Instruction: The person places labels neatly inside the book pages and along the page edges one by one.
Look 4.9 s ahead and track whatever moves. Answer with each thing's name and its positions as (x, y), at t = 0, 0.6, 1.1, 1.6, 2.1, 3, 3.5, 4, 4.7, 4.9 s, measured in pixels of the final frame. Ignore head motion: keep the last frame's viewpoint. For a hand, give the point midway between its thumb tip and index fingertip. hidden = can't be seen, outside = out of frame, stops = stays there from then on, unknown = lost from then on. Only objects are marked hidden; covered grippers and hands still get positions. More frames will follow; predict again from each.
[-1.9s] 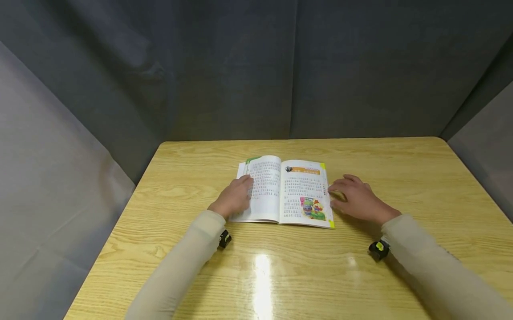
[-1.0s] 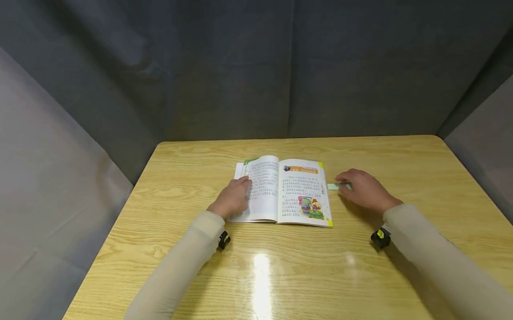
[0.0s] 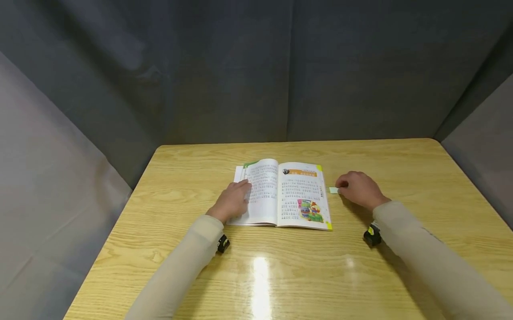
pale green label strip: (338, 190) (351, 189) (353, 188) (363, 186) stops
right hand: (343, 189) (355, 188) (361, 187) (369, 187) (370, 185) (370, 186) (369, 185) (369, 186) (374, 185) (374, 186)

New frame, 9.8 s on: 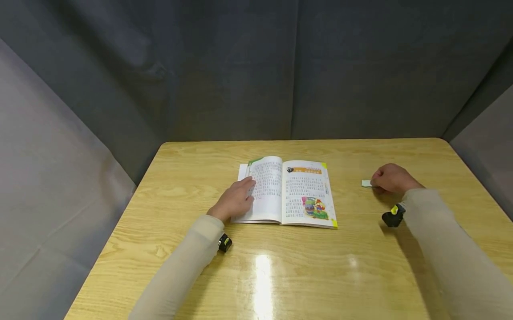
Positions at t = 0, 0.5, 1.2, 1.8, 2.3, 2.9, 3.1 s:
pale green label strip: (369, 183) (368, 184) (369, 184) (369, 182) (368, 182) (350, 176) (342, 173)
right hand: (377, 183) (377, 183) (376, 184) (377, 183) (376, 182) (356, 174) (348, 172)

